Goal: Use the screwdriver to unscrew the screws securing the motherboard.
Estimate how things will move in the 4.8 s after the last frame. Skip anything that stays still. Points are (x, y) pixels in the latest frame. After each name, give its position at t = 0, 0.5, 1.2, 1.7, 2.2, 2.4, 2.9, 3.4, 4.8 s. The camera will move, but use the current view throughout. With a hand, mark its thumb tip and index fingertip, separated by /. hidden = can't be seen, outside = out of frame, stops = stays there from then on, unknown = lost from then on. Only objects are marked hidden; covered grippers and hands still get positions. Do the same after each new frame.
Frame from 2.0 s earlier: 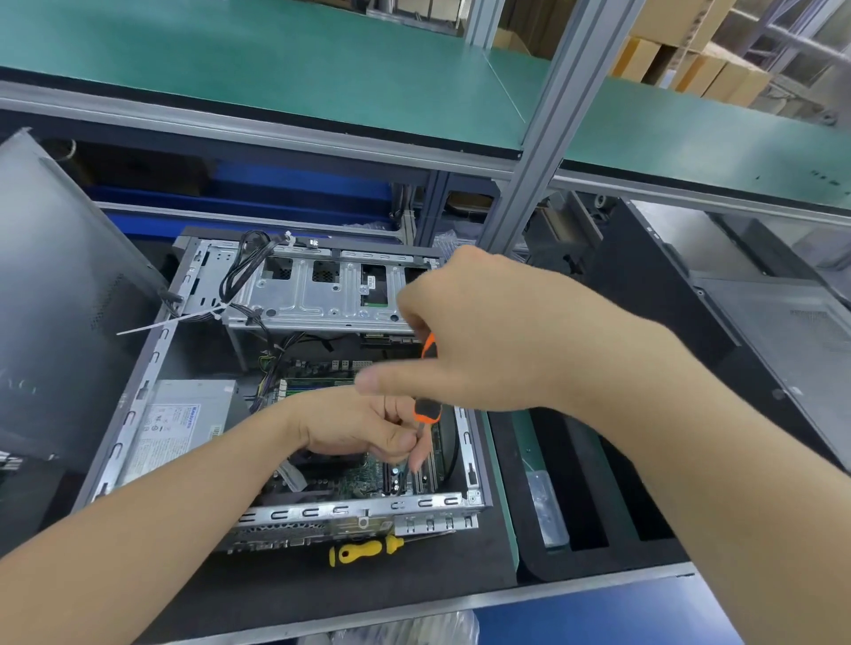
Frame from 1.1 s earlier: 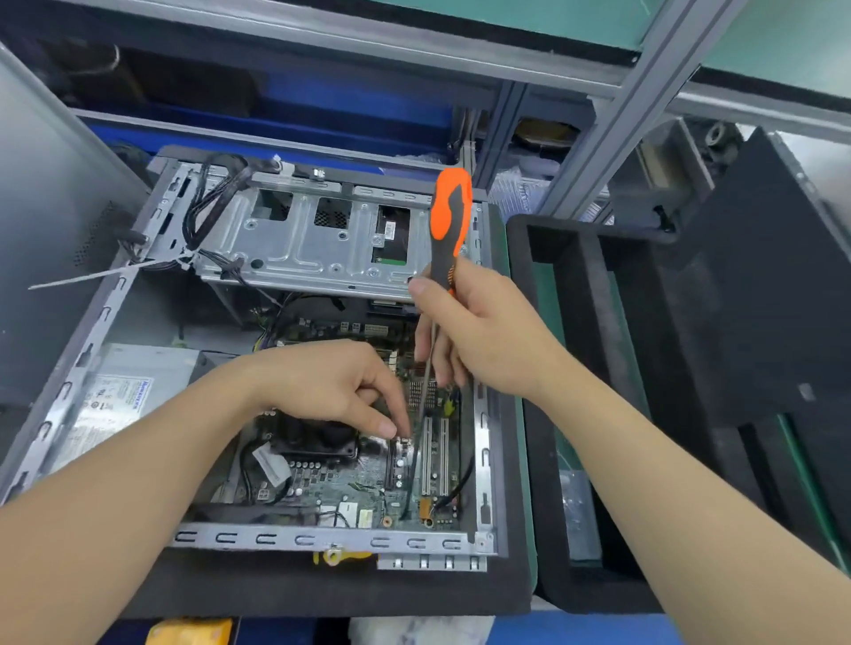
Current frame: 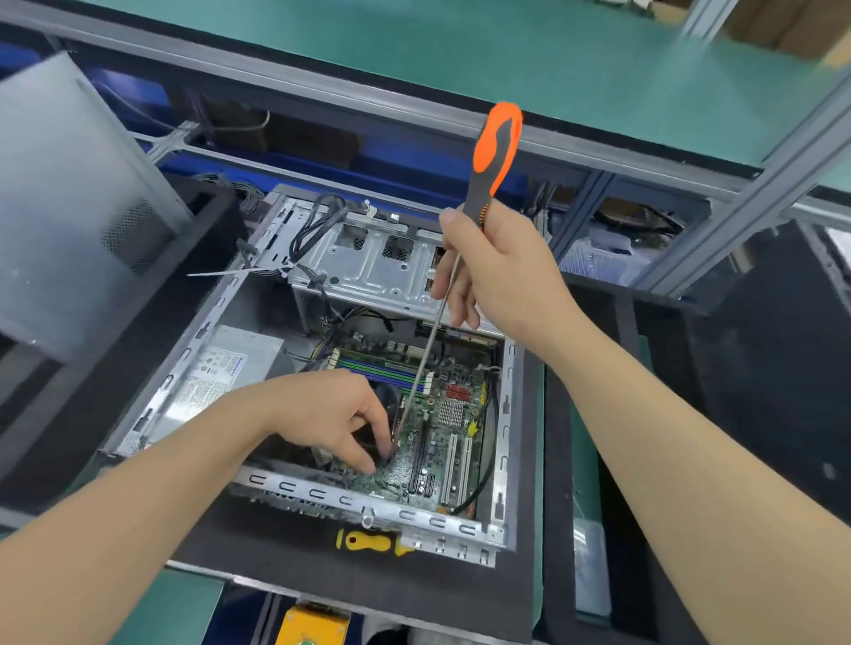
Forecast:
orange and black screwdriver: (464, 239) (486, 239) (495, 290) (452, 293) (447, 332) (450, 339) (468, 316) (470, 344) (477, 349)
left hand: (382, 465)/(393, 452) (391, 458)/(376, 453) (390, 384)/(386, 395) (447, 393)/(457, 401) (443, 422)/(437, 430) (452, 431)/(426, 437) (480, 497)/(457, 488) (432, 454)/(425, 442) (469, 470)/(469, 468)
right hand: (447, 215)/(452, 245) (469, 215)/(470, 244) (478, 258)/(479, 290) (433, 269)/(448, 300) (425, 310)/(434, 332) (426, 320)/(437, 341) (446, 298)/(460, 324) (450, 321)/(453, 336) (458, 333)/(464, 353)

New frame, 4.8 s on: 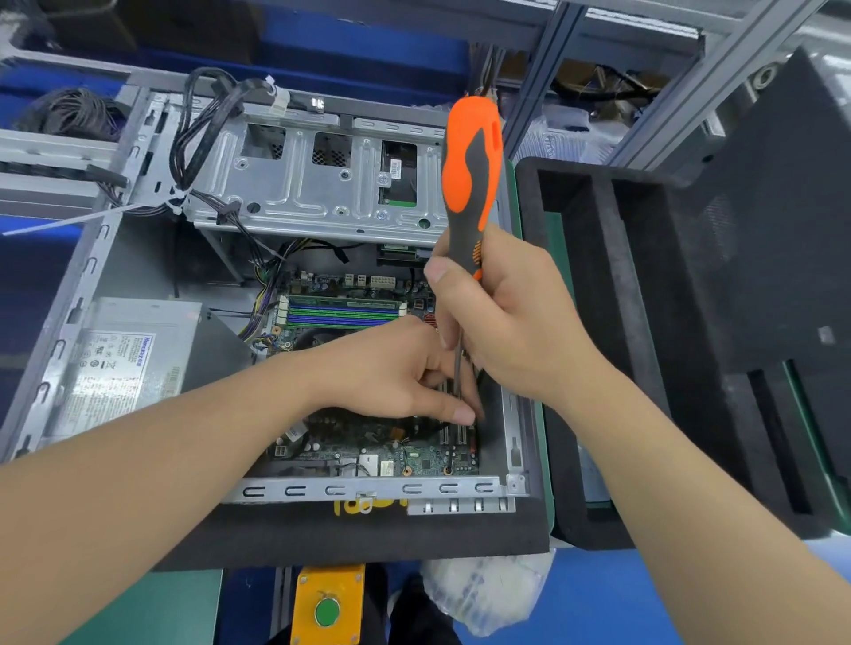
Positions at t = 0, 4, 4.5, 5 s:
orange and black screwdriver: (463, 273) (531, 422) (528, 415) (537, 405)
left hand: (471, 414)/(470, 412) (547, 481)/(515, 475) (558, 443)/(528, 457) (520, 452)/(516, 468)
right hand: (438, 257)/(448, 282) (410, 340)/(546, 316) unknown

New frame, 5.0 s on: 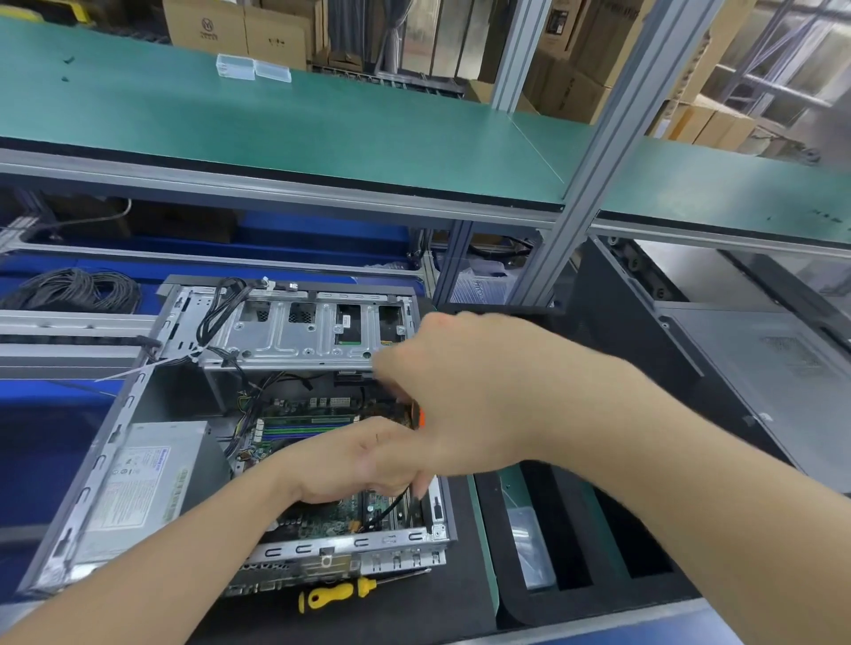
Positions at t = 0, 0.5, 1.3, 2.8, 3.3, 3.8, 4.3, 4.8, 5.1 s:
orange and black screwdriver: (419, 442) (407, 451) (362, 384) (498, 265) (498, 436) (439, 504) stops
left hand: (423, 485)/(418, 491) (420, 470)/(415, 492) (379, 473)/(337, 461) (364, 425)/(346, 442) (408, 386)/(415, 383) (465, 428)/(482, 413) (518, 448)/(532, 448) (515, 437)/(519, 463) (524, 448)/(524, 454)
right hand: (366, 402)/(420, 389) (419, 444)/(388, 425) (345, 386)/(362, 387) (488, 264)/(493, 270) (494, 414)/(476, 426) (463, 496)/(433, 456) (537, 473)/(524, 465) (534, 485)/(521, 486) (541, 487)/(529, 491)

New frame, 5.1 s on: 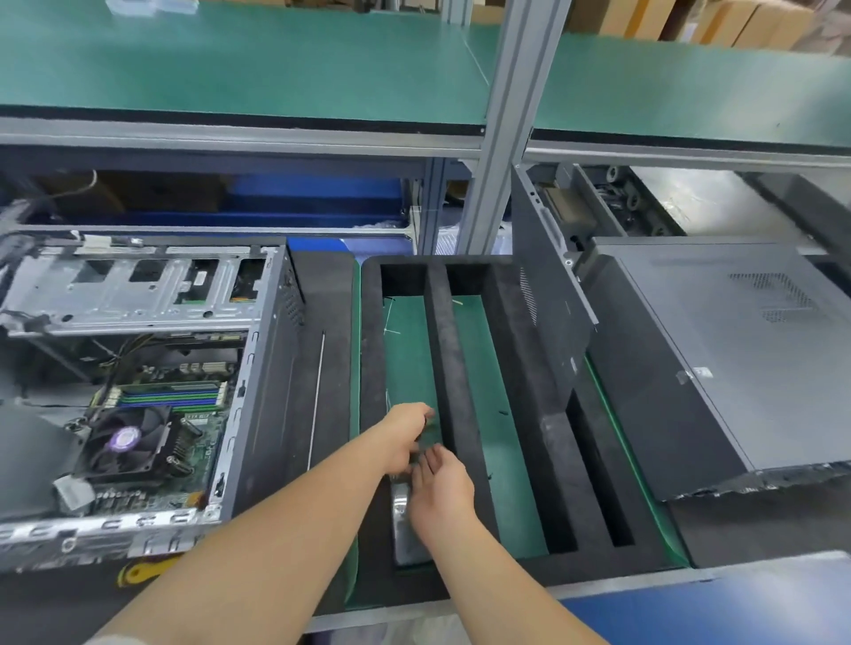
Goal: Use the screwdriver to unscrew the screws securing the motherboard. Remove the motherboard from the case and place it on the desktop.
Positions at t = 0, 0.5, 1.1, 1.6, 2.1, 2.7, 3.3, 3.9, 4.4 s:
green motherboard with cooling fan: (149, 442) (149, 442) (149, 442) (157, 426) (162, 428) (188, 423) (168, 428) (200, 415) (199, 412)
left hand: (429, 412)/(436, 418) (351, 393)/(400, 371) outside/(33, 396) outside/(32, 398) (1, 396)/(37, 399) outside/(41, 406) (44, 345)/(90, 341) (116, 392)/(180, 374) (109, 385)/(185, 375)
right hand: (436, 454)/(435, 458) (387, 397)/(387, 374) (137, 393)/(123, 375) (119, 493)/(128, 413) (120, 493)/(128, 416) (131, 440)/(138, 344) (95, 447)/(90, 410) (77, 460)/(87, 456) (90, 462)/(100, 461)

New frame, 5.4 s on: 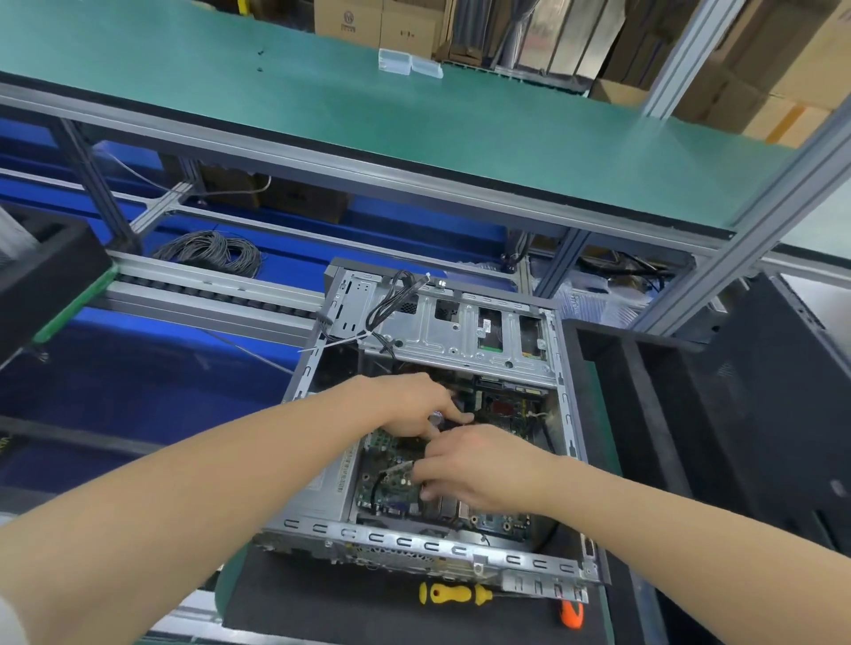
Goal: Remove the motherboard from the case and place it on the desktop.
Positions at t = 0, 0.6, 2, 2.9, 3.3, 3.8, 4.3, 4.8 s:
left hand: (438, 433)/(469, 421) (380, 436)/(415, 415) (374, 433)/(383, 426) (376, 422)/(377, 422) (383, 451)/(383, 437) (371, 409)/(369, 408) (389, 409)/(382, 406) (398, 397)/(402, 401)
right hand: (422, 486)/(420, 478) (423, 442)/(410, 437) (465, 428)/(405, 418) (482, 409)/(424, 412) (475, 406)/(420, 414) (477, 413)/(421, 424) (479, 429)/(412, 434) (486, 415)/(419, 419)

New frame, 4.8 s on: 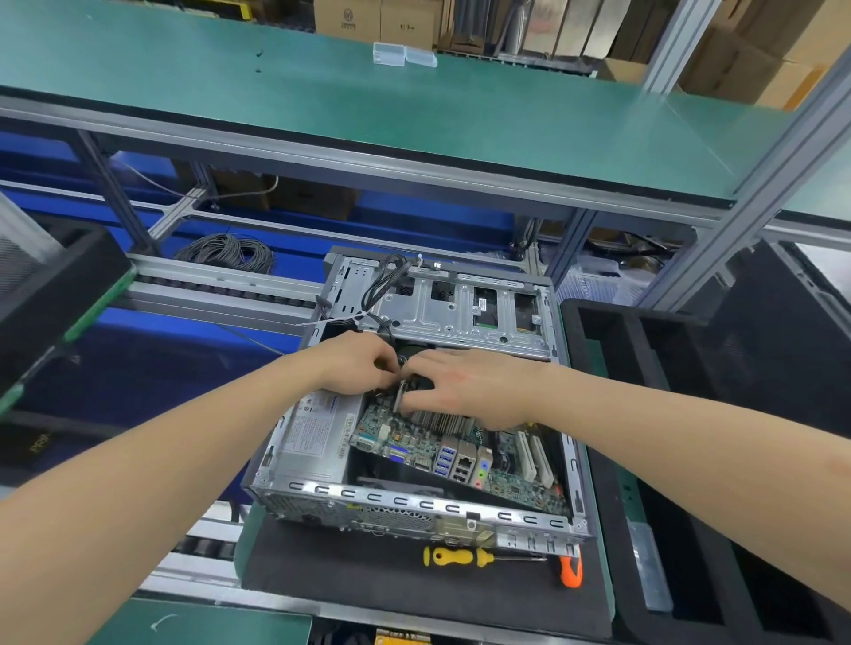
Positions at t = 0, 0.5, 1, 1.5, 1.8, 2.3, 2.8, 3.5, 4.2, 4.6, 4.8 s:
green motherboard with cooling fan: (459, 428) (463, 421) (459, 445) (464, 455) (436, 485) (423, 509) (424, 492) (464, 426) (459, 415) (459, 415) (466, 399)
open metal computer case: (425, 406) (425, 406) (425, 406) (425, 406) (425, 406) (425, 406) (425, 406) (425, 406) (425, 406) (425, 405) (432, 389)
left hand: (396, 373)/(400, 377) (393, 359)/(403, 371) (413, 363)/(413, 363) (419, 408)/(437, 367) (361, 476)/(401, 377) (350, 478)/(389, 411) (351, 473)/(382, 407) (371, 380)/(388, 344) (310, 385)/(297, 347) (305, 391)/(303, 363) (315, 374)/(314, 347)
right hand: (480, 386)/(415, 392) (483, 395)/(412, 396) (487, 429)/(402, 421) (488, 441)/(385, 415) (473, 457)/(372, 462) (445, 501)/(347, 478) (374, 513)/(396, 416) (419, 434)/(429, 343) (575, 413)/(588, 392) (571, 428)/(573, 413) (574, 407)/(575, 392)

